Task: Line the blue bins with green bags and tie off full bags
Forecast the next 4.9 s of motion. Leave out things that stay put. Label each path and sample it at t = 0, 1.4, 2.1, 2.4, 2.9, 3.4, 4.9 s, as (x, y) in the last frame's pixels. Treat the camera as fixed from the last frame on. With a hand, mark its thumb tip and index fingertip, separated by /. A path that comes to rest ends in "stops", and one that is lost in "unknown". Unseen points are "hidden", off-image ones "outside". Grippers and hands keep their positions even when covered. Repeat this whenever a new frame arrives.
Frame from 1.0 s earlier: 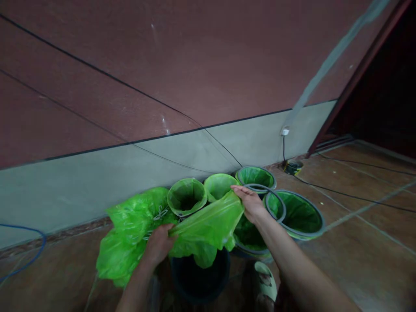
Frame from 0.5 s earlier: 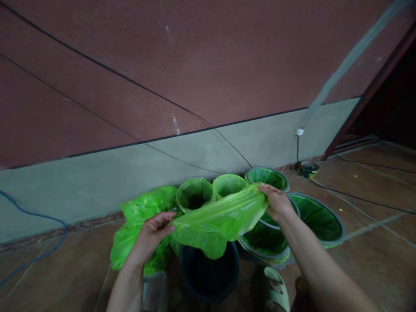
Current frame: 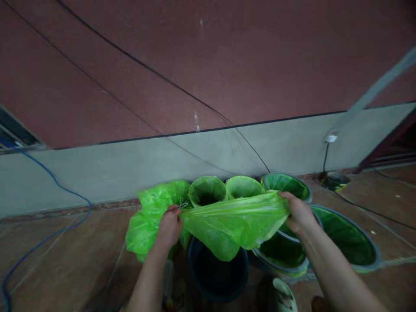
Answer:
green plastic bin bag: (231, 224) (217, 241) (230, 238) (230, 242) (229, 240) (229, 245) (257, 209)
left hand: (177, 218)/(184, 214) (219, 213)/(219, 211) (212, 209)/(217, 208) (215, 211)/(221, 209) (216, 217)/(220, 206) (220, 220)/(225, 209) (245, 240)/(241, 224)
right hand: (276, 194)/(276, 195) (218, 236)/(209, 220) (224, 217)/(221, 211) (222, 217)/(220, 213) (230, 214)/(226, 214) (231, 215)/(223, 212) (282, 194)/(280, 191)

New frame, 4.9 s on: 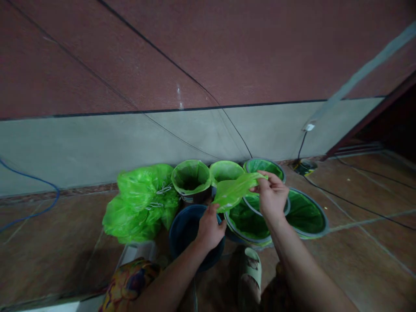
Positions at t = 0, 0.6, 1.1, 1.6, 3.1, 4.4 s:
green plastic bin bag: (235, 191) (245, 184) (252, 185) (225, 194) (137, 307) outside
left hand: (222, 220)/(220, 205) (217, 204)/(221, 201) (201, 202)/(208, 203) (169, 227)/(174, 217) (22, 289)/(32, 284) (47, 290)/(69, 285)
right hand: (259, 177)/(257, 173) (276, 174)/(278, 174) (308, 172)/(309, 177) (299, 179)/(291, 179) outside outside

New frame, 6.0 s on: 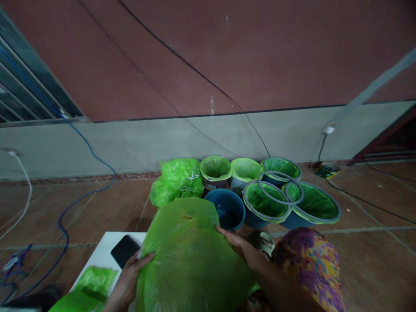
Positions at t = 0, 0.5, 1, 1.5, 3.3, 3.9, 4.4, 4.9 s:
green plastic bin bag: (190, 258) (206, 246) (209, 219) (205, 215) (199, 246) (206, 226) (207, 219) (221, 213)
left hand: (156, 255)/(155, 248) (152, 231)/(144, 217) (153, 213)/(155, 200) (140, 211)/(138, 211) (166, 245)/(172, 243) (163, 227)/(161, 230) (151, 223)/(152, 219) (214, 203)/(215, 203)
right hand: (217, 230)/(211, 239) (247, 203)/(245, 190) (263, 204)/(252, 190) (271, 191)/(266, 191) (233, 230)/(224, 236) (252, 217)/(249, 210) (257, 212)/(255, 211) (244, 215)/(238, 211)

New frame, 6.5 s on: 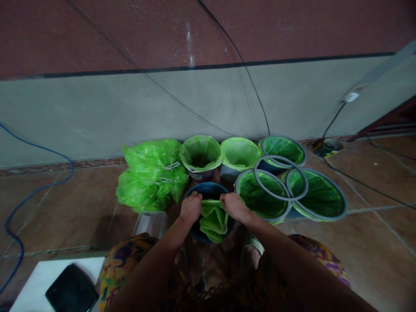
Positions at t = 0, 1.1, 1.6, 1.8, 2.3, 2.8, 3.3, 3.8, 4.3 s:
green plastic bin bag: (213, 218) (214, 220) (216, 223) (217, 223) (219, 227) (221, 226) (221, 225) (216, 220) (217, 221)
left hand: (198, 202)/(201, 203) (200, 197)/(200, 199) (209, 199)/(205, 200) (202, 200)/(202, 201) (209, 199)/(206, 199) (192, 199)/(192, 199) (201, 196)/(199, 197) (189, 192)/(190, 193) (198, 191)/(196, 196)

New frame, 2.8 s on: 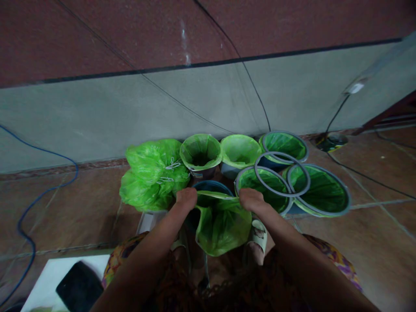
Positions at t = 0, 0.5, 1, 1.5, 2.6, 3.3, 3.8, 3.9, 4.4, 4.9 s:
green plastic bin bag: (222, 223) (221, 222) (217, 218) (218, 218) (198, 216) (194, 213) stops
left hand: (193, 197)/(193, 197) (201, 194)/(199, 195) (189, 191)/(190, 191) (198, 189)/(197, 194) unknown
right hand: (242, 199)/(242, 201) (226, 191)/(226, 195) (234, 200)/(234, 189) (225, 188)/(225, 194) (206, 182)/(207, 186) (205, 183)/(208, 184) (206, 182)/(207, 182) (206, 181)/(207, 183) (206, 179)/(206, 183) (213, 185)/(212, 190)

